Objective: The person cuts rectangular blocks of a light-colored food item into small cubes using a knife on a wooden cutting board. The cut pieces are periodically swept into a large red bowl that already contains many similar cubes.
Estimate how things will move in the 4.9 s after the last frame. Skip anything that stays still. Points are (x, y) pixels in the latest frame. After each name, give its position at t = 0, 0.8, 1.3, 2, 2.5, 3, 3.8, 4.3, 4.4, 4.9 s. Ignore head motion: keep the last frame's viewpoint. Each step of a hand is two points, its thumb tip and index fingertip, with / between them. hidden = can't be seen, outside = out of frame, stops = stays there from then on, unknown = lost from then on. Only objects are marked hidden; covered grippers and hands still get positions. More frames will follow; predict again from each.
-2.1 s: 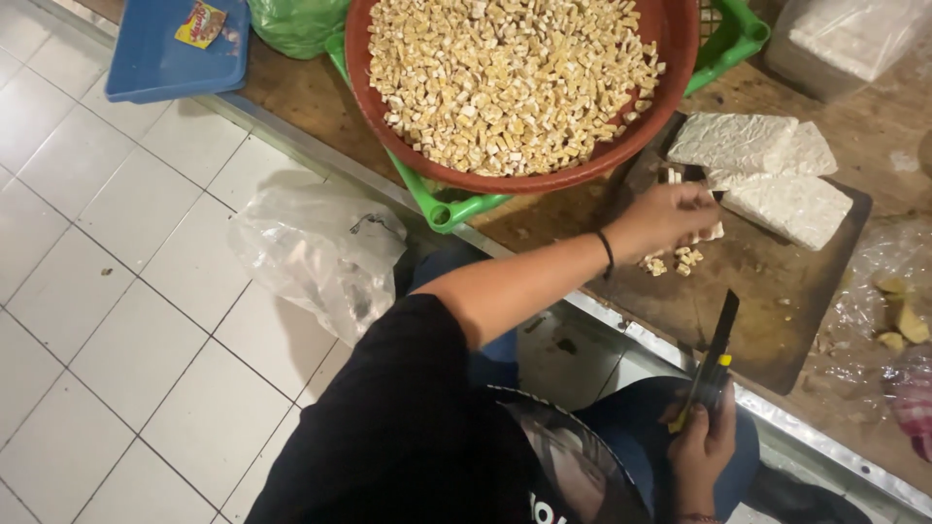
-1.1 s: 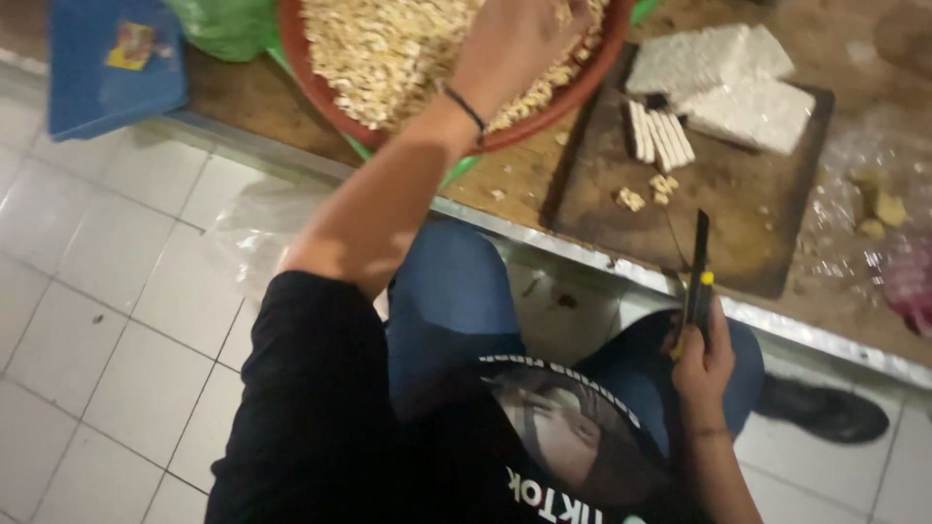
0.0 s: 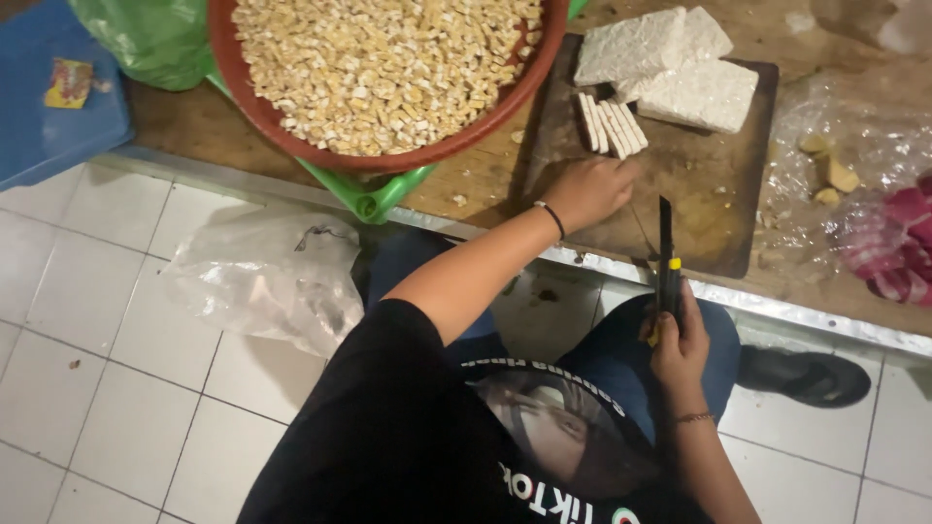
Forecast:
black and yellow utility knife: (668, 268) (669, 266) (668, 268) (668, 269) (669, 270) (668, 269) (625, 282) (582, 253) (582, 247) (582, 231)
thin tempeh slice: (588, 122) (588, 122) (588, 122) (588, 122) (588, 124) (579, 120) (540, 206) (550, 206) (550, 204) (552, 198)
right hand: (666, 316)/(683, 280) (667, 312)/(683, 276) (668, 316)/(683, 278) (666, 316)/(683, 279) (666, 317)/(683, 282) (665, 315)/(682, 280) (622, 335)/(637, 294) (588, 311)/(591, 262) (586, 307)/(589, 257) (586, 286)/(590, 240)

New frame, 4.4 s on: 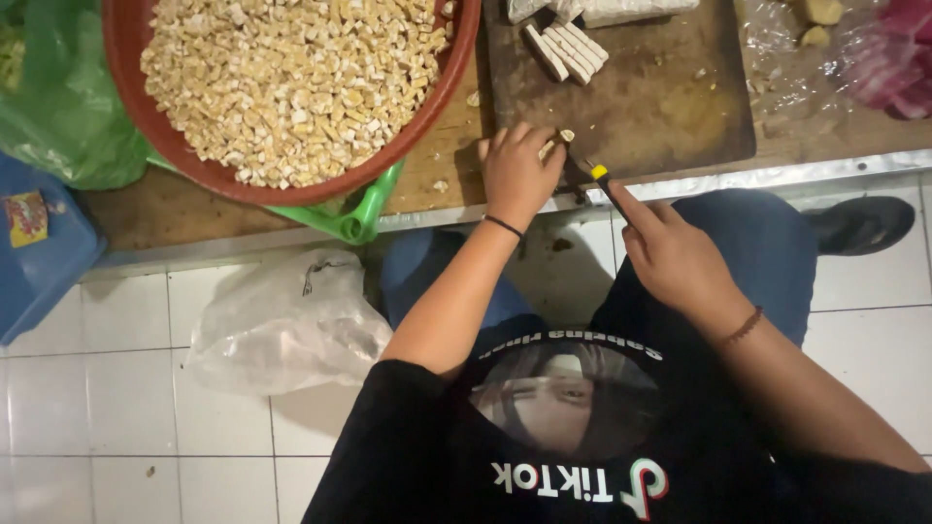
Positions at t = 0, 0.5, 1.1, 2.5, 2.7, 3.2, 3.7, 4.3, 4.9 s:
black and yellow utility knife: (603, 176) (596, 160) (616, 186) (605, 178) (584, 160) (584, 174) (602, 182) (579, 182) (589, 181)
thin tempeh slice: (550, 146) (550, 136) (551, 144) (547, 148) (542, 153) (542, 154) (540, 155) (537, 159) (536, 162)
left hand: (561, 146)/(553, 135) (559, 136)/(554, 130) (561, 144)/(553, 131) (554, 152)/(545, 138) (551, 154)/(545, 141) (551, 150)/(545, 142) (551, 160)/(540, 143) stops
right hand: (629, 235)/(615, 183) (620, 215)/(608, 166) (644, 241)/(631, 189) (632, 236)/(621, 183) (614, 217)/(601, 166) (611, 229)/(597, 181) (630, 241)/(615, 189) (607, 237)/(594, 187) (618, 237)/(606, 186)

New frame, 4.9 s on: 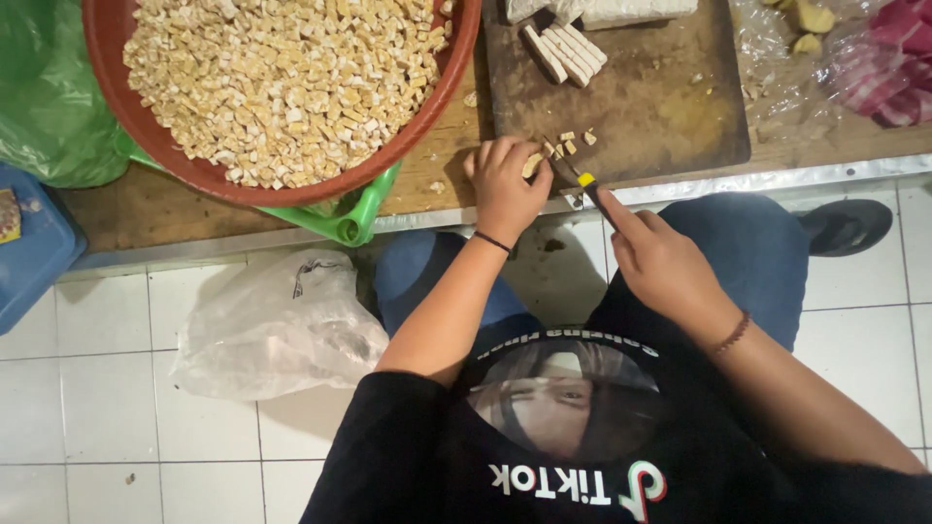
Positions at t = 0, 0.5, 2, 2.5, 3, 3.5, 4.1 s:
black and yellow utility knife: (588, 183) (572, 172) (588, 204) (569, 185) (569, 193) (596, 202) (559, 182)
right hand: (617, 239)/(605, 189) (601, 226)/(587, 178) (617, 259)/(603, 209) (600, 240)/(586, 190) (599, 248)/(584, 199) (623, 257)/(611, 207) (592, 233)/(575, 187)

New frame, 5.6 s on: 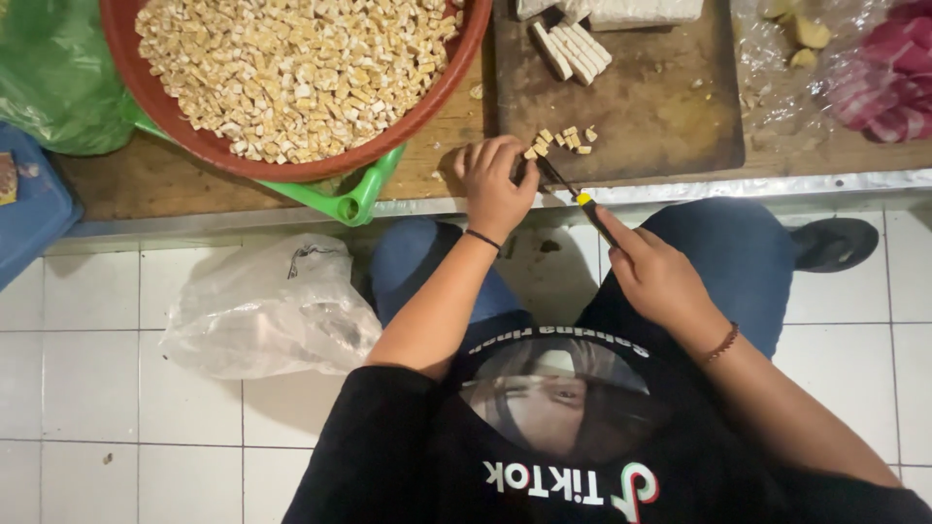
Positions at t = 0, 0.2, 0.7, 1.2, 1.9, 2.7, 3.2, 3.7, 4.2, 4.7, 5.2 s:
black and yellow utility knife: (584, 202) (605, 185) (656, 164) (668, 143) (676, 132) (676, 137) (679, 139) (674, 141) (665, 142) (687, 134) (705, 139)
thin tempeh slice: (552, 51) (552, 51) (552, 51) (552, 51) (552, 51) (552, 51) (552, 51) (552, 51) (546, 57) (543, 45) (556, 90)
handful of tempeh cubes: (566, 140) (566, 140) (598, 138) (597, 98) hidden hidden hidden hidden hidden hidden hidden
left hand: (531, 162)/(524, 150) (534, 157)/(530, 140) (603, 154)/(607, 117) (606, 103)/(596, 96) outside (586, 96)/(587, 76) (493, 51)/(499, 50) (590, 77)/(566, 43) (598, 70)/(575, 28) (581, 66)/(572, 43) (561, 125)/(566, 110)
right hand: (614, 253)/(601, 207) (634, 238)/(624, 193) (682, 219)/(677, 173) (694, 199)/(690, 148) (701, 186)/(699, 136) (698, 195)/(700, 142) (698, 197)/(702, 144) (694, 199)/(696, 147) (685, 202)/(687, 152) (699, 192)/(706, 141) (719, 200)/(729, 145)

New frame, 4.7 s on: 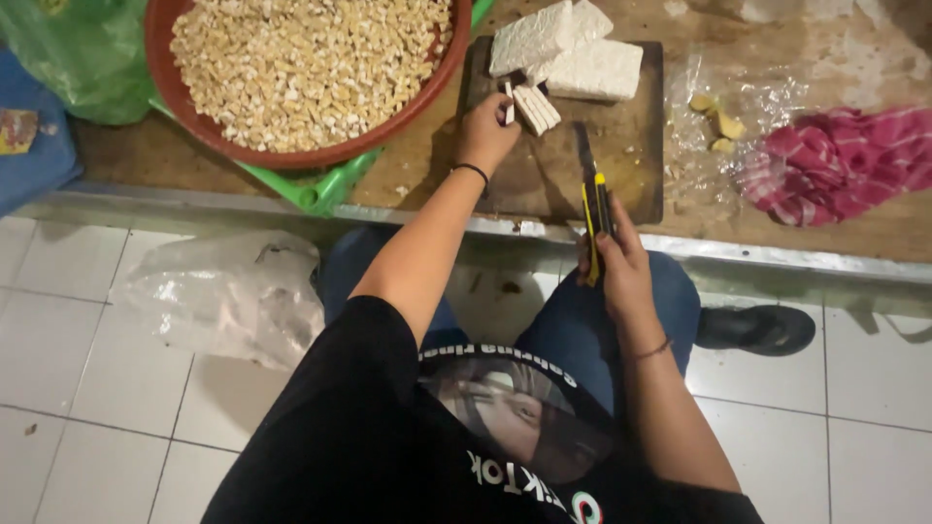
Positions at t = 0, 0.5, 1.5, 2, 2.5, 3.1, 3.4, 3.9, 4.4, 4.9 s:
black and yellow utility knife: (594, 186) (604, 190) (531, 188) (527, 177) (540, 209) (519, 180) (524, 194) (539, 201) (516, 177) (532, 207)
thin tempeh slice: (510, 105) (511, 156) (497, 154) (497, 154) (494, 158) stops
left hand: (520, 120)/(514, 100) (493, 163)/(500, 152) (507, 164)/(504, 158) (508, 165)/(506, 160) (507, 169)/(501, 153) stops
right hand: (600, 237)/(612, 196) (611, 245)/(625, 200) (542, 236)/(542, 195) (539, 225)/(538, 185) (554, 255)/(553, 214) (532, 229)/(530, 188) (535, 243)/(535, 201) (551, 249)/(551, 209) (531, 225)/(528, 185) (548, 254)/(544, 214)

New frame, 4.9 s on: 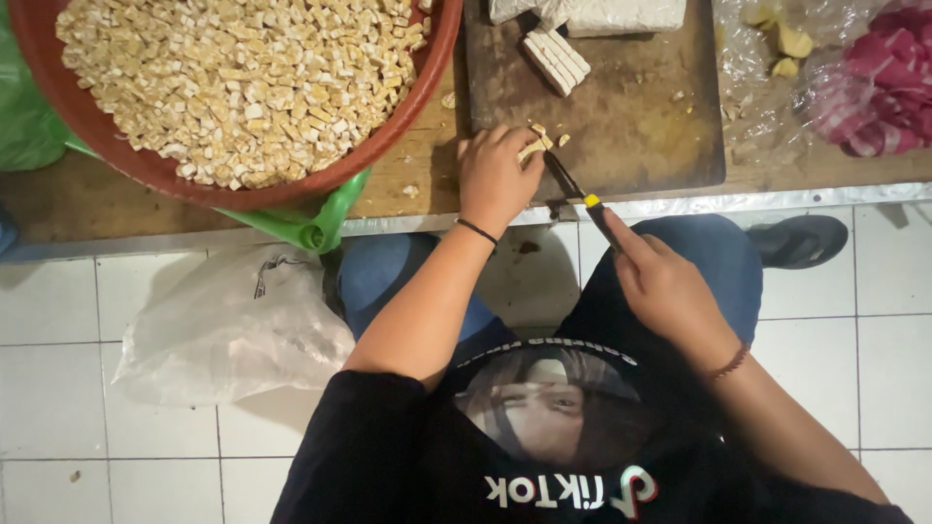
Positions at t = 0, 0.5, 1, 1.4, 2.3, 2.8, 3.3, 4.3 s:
black and yellow utility knife: (593, 204) (564, 176) (576, 199) (593, 201) (578, 203) (569, 182) (560, 182) (549, 172)
right hand: (620, 257)/(610, 211) (592, 232)/(583, 183) (602, 255)/(591, 206) (617, 257)/(609, 208) (603, 257)/(593, 208) (596, 240)/(587, 191) (586, 237)/(577, 189) (578, 225)/(567, 178)

